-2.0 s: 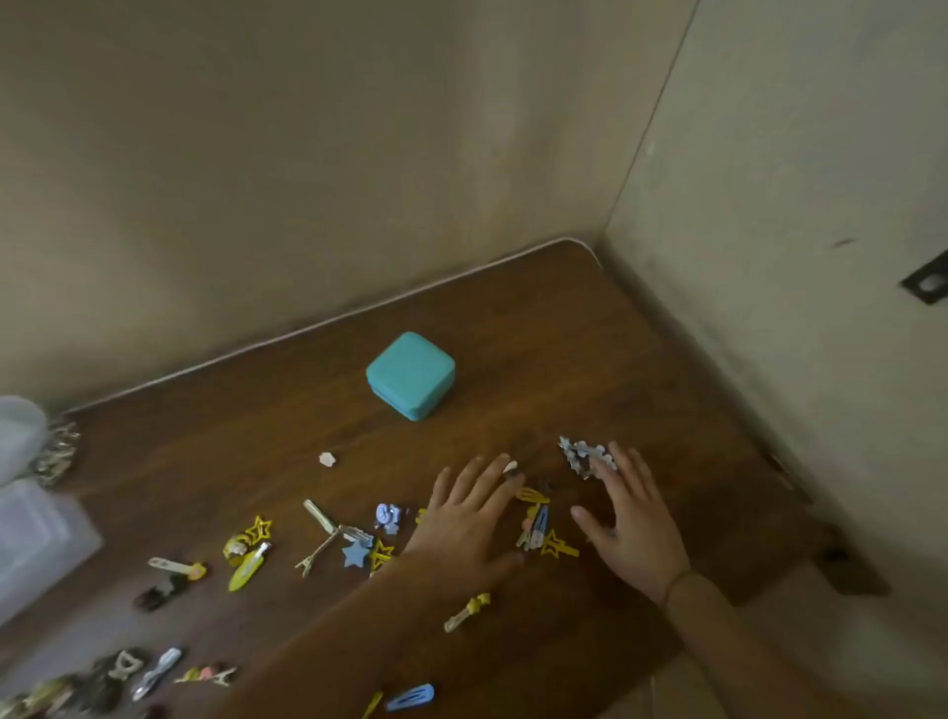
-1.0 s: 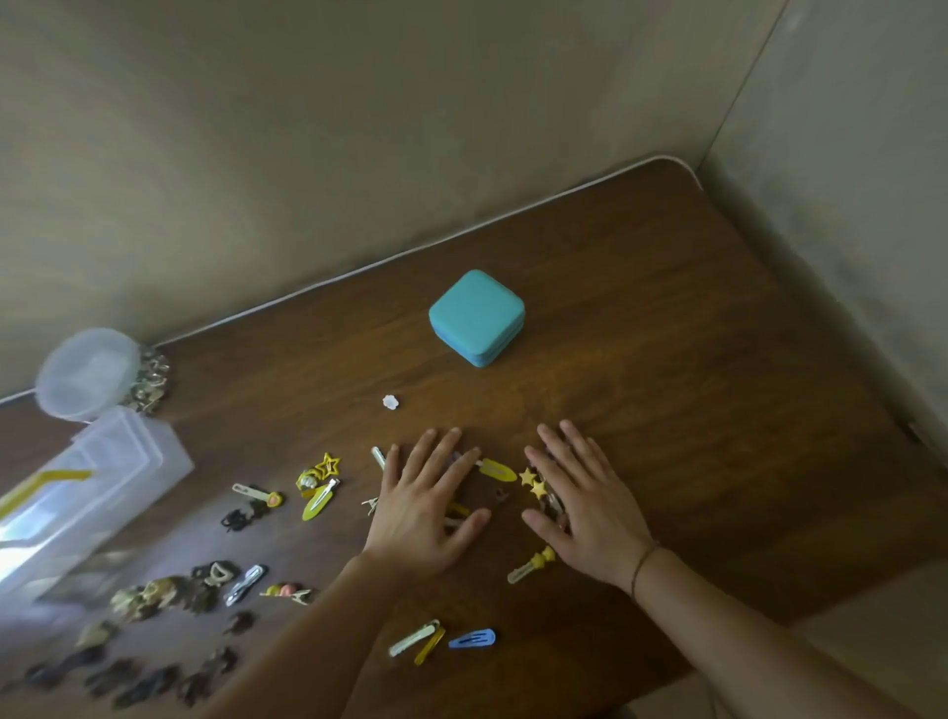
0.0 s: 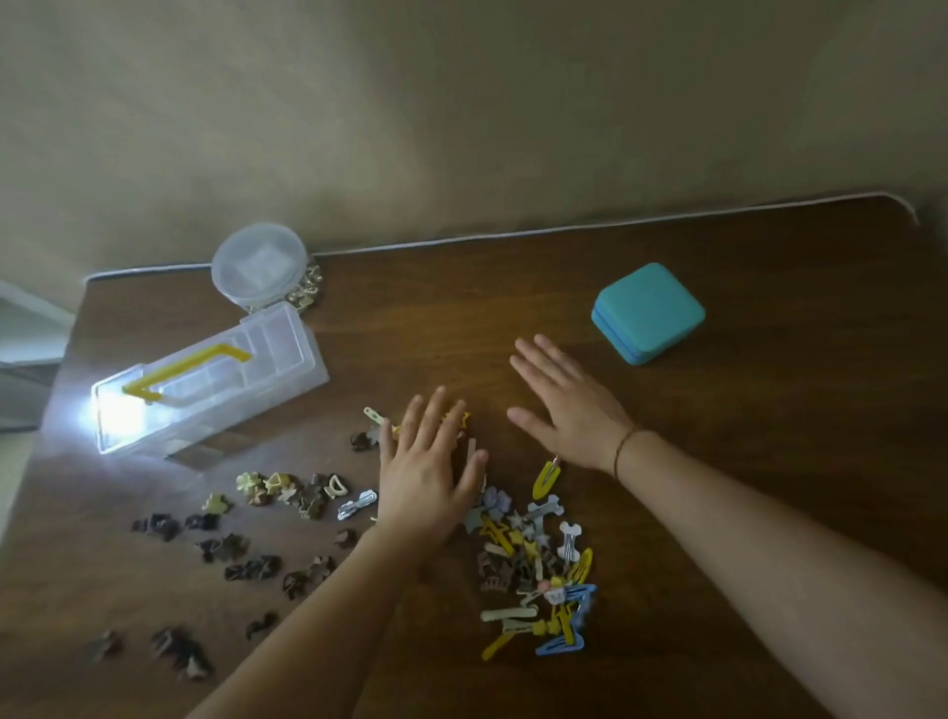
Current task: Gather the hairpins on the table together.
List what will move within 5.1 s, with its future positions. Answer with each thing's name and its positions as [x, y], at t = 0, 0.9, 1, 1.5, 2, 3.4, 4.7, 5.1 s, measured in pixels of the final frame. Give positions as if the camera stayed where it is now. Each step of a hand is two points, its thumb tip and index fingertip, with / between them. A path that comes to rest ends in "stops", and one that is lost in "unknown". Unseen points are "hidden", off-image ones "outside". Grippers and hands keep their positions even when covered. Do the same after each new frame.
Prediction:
pile of assorted hair clips: [526, 560] [505, 554] [505, 561] [505, 563] [482, 561] [405, 545] [460, 556] [459, 545]
left hand: [481, 446]/[463, 398] [438, 503]/[433, 456] [392, 482]/[379, 441] [305, 501]/[289, 469] [428, 557]/[413, 493] [344, 549]/[328, 480] [374, 574]/[346, 499] [435, 617]/[405, 536]
right hand: [510, 405]/[512, 353] [457, 504]/[442, 450] [408, 490]/[387, 431] [409, 525]/[372, 479] [384, 460]/[391, 417] [317, 523]/[273, 469] [513, 561]/[542, 485] [463, 599]/[484, 527]

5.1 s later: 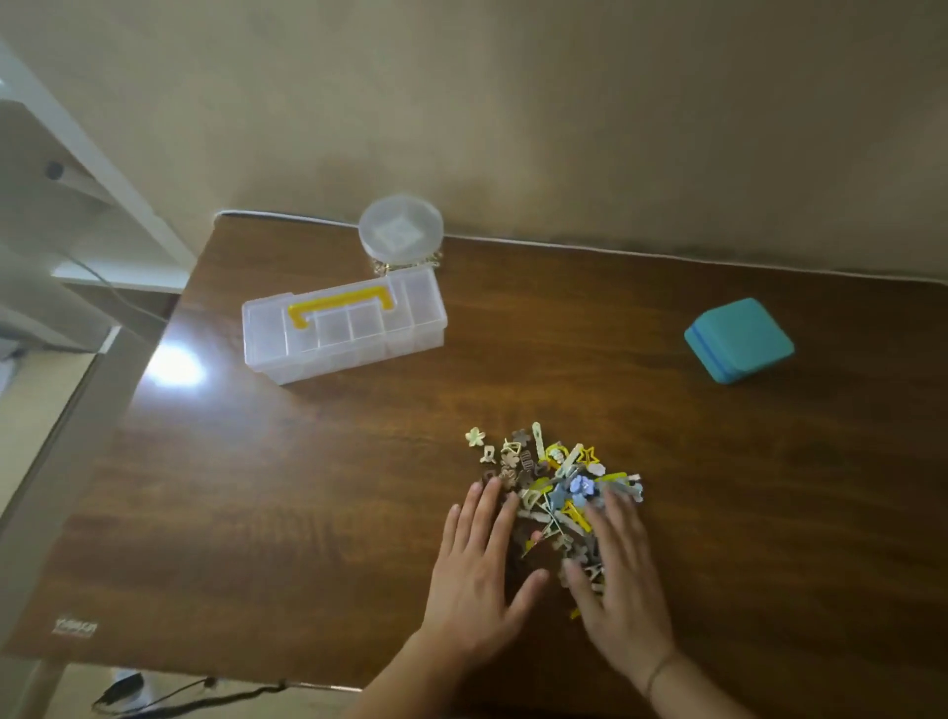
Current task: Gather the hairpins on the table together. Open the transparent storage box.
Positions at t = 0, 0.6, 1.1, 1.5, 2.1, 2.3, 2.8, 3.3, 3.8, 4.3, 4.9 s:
transparent storage box with yellow handle: [345, 323] [345, 323] [345, 323] [345, 323] [345, 323] [345, 323] [345, 321] [465, 369] [502, 393] [516, 391] [515, 392]
pile of assorted hair clips: [555, 511] [549, 539] [555, 560] [556, 560] [552, 552] [548, 546] [541, 562] stops
left hand: [544, 565]/[513, 492] [540, 483]/[529, 424] [547, 518]/[536, 449] [559, 518]/[551, 454] [529, 571]/[516, 491] [526, 566]/[512, 487] [242, 337]/[216, 334] [391, 399]/[367, 371] [454, 433]/[414, 361] [457, 425]/[424, 364] [454, 422]/[426, 365]
right hand: [567, 555]/[582, 498] [541, 505]/[540, 442] [554, 530]/[553, 465] [574, 537]/[578, 470] [575, 556]/[600, 499] [560, 555]/[585, 498] [428, 321]/[456, 295] [536, 387]/[547, 359] [543, 350]/[566, 318] [453, 437]/[430, 364] [453, 438]/[428, 370]

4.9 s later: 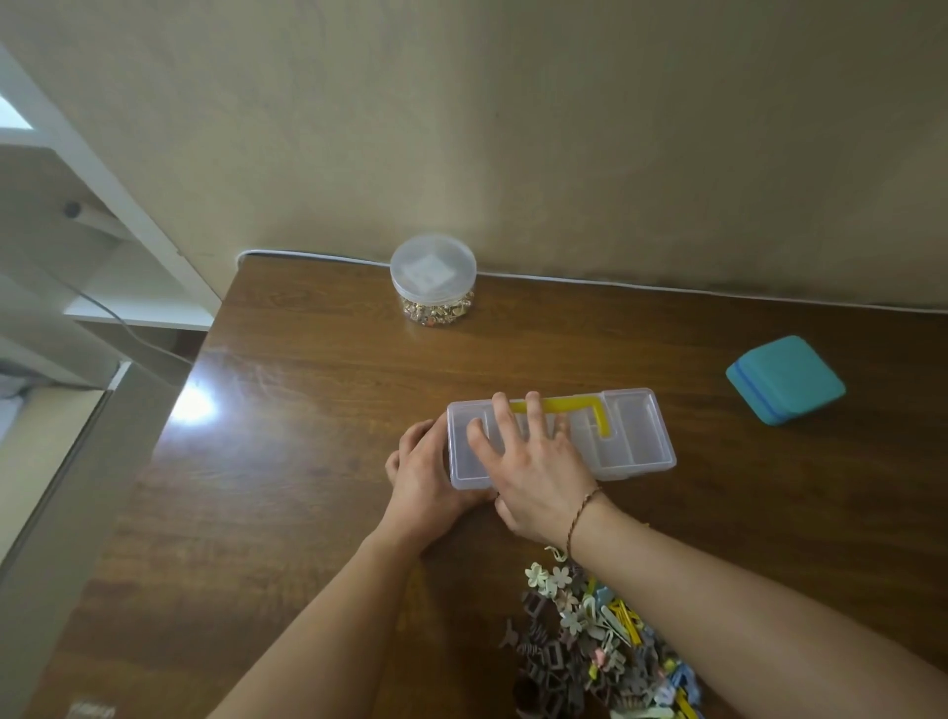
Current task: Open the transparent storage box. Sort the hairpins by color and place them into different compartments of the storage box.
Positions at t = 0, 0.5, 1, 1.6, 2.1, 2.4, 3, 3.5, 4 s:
transparent storage box with yellow handle: [563, 440] [552, 441] [555, 446] [587, 482] [592, 514] [581, 527] [579, 525] [599, 527] [597, 526]
cream hair clip with round ornament: [614, 534] [614, 534] [614, 534] [613, 556] [611, 580] [610, 598] [521, 568] stops
pale green long hair clip: hidden hidden hidden hidden [619, 649] [619, 649] [619, 649] [606, 627] hidden
left hand: [500, 474]/[466, 411] [495, 488]/[465, 411] [496, 496]/[459, 413] [534, 527]/[467, 430] [542, 557]/[499, 450] [541, 567]/[508, 463] [543, 560]/[512, 463] [547, 556]/[518, 458] [551, 562]/[518, 462]
right hand: [499, 491]/[473, 419] [564, 423]/[563, 373] [592, 380]/[593, 357] [616, 578]/[595, 564] [625, 574]/[613, 566] [610, 581]/[607, 581] [565, 564]/[560, 565] [588, 636]/[600, 614] [596, 609]/[603, 606]

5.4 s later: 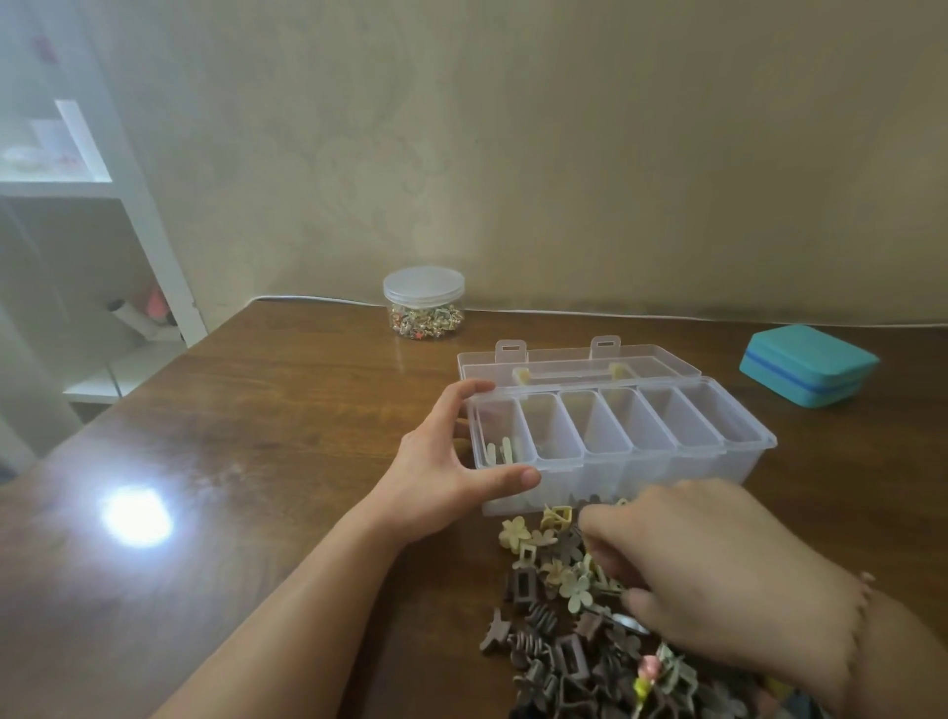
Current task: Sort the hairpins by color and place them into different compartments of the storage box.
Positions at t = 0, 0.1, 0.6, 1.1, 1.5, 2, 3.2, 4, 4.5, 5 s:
transparent storage box with yellow handle: [615, 433] [615, 433] [618, 434] [605, 443] [612, 436] [593, 428] [613, 431] [606, 436] [615, 435] [622, 426]
pale green slim hair clip: [604, 581] [604, 585] [517, 437] [505, 454] [505, 454] [505, 454] hidden hidden hidden hidden
cream hair clip with yellow beads: [610, 531] [610, 531] [610, 531] [610, 531] [611, 544] [577, 469] [504, 454] hidden hidden hidden
yellow oval hair clip: hidden hidden [616, 574] [616, 574] [616, 574] [616, 574] [606, 548] [496, 455] stops
yellow openwork hair clip: [674, 594] [674, 594] [674, 594] [674, 594] [674, 594] [674, 594] [674, 594] [674, 594] [651, 546] [497, 451]
right hand: [616, 561]/[614, 554] [620, 556]/[607, 551] [525, 426]/[521, 426] [615, 516]/[601, 523] [617, 519]/[582, 508] [599, 478]/[606, 471] [608, 548]/[574, 520] [654, 565]/[631, 551] [641, 570]/[625, 551] [468, 411]/[485, 428]

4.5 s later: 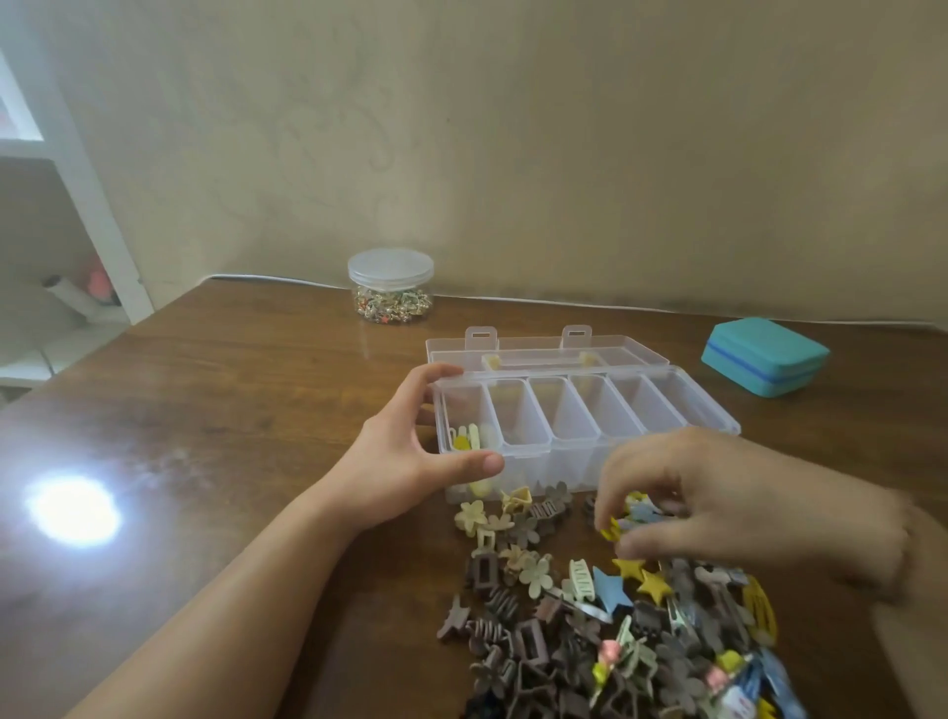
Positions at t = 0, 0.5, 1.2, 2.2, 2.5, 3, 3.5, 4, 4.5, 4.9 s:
transparent storage box with yellow handle: [581, 418] [585, 409] [579, 423] [568, 417] [553, 410] [547, 412] [574, 418] [567, 425] [575, 425] [578, 423]
yellow openwork hair clip: [613, 529] [461, 435] [465, 441] hidden hidden hidden hidden hidden hidden hidden
pale blue-white hair clip: [590, 609] [590, 609] [575, 607] [538, 523] [525, 458] hidden hidden hidden hidden hidden
blue star hair clip: [610, 590] [610, 590] [610, 590] [583, 517] [586, 576] [586, 576] [566, 524] [463, 443] stops
hair clip with pink and yellow beads: [606, 661] [606, 661] [606, 661] [606, 661] [606, 661] [606, 661] [606, 661] [606, 661] [597, 665] [598, 627]
right hand: [604, 553]/[588, 534] [431, 393]/[449, 411] [574, 608]/[555, 570] [549, 525]/[560, 530] [539, 472]/[553, 482] [532, 501]/[554, 489] [559, 535]/[561, 539] [442, 414]/[444, 423] [577, 679]/[539, 621] [594, 629]/[579, 606]

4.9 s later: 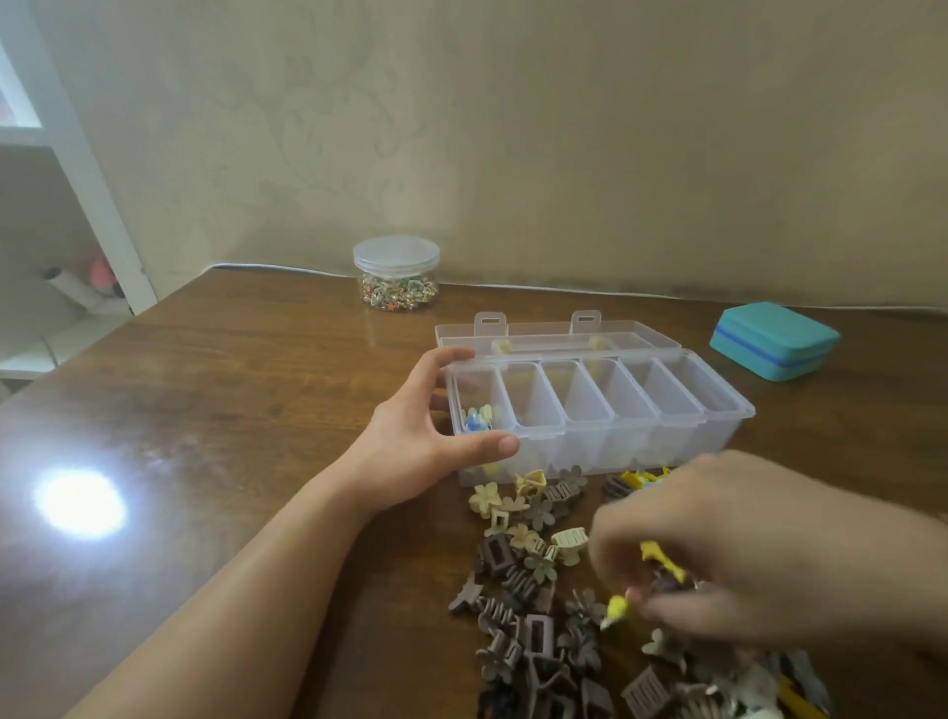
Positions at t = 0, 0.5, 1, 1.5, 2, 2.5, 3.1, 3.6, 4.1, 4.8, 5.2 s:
hair clip with pink and yellow beads: [619, 606] [512, 387] [521, 421] [521, 421] hidden hidden hidden hidden hidden hidden hidden
yellow double-star hair clip: [662, 560] [662, 560] [638, 547] [650, 525] [521, 422] stops
cream long alligator hair clip: hidden hidden hidden [686, 572] [686, 572] [686, 541] [665, 541] [564, 380] hidden hidden hidden
light blue flower hair clip: hidden [660, 524] [660, 524] [660, 524] [660, 524] [660, 524] [660, 524] [660, 524] [660, 524] [609, 436] hidden
left hand: [517, 439]/[481, 348] [520, 438]/[480, 348] [519, 440]/[480, 349] [520, 441]/[481, 349] [517, 440]/[480, 348] [514, 451]/[474, 353] [474, 366]/[447, 375] [532, 430]/[514, 419] [517, 441]/[494, 436] [474, 393]/[462, 377] [456, 377]/[450, 355]
right hand: [617, 608]/[602, 585] [509, 390]/[514, 391] [600, 546]/[603, 512] [628, 494]/[622, 503] [538, 357]/[533, 358] [647, 554]/[669, 534] [661, 536]/[639, 510] [568, 382]/[580, 382] [627, 451]/[626, 447] [621, 435]/[600, 426] [591, 422]/[572, 414]

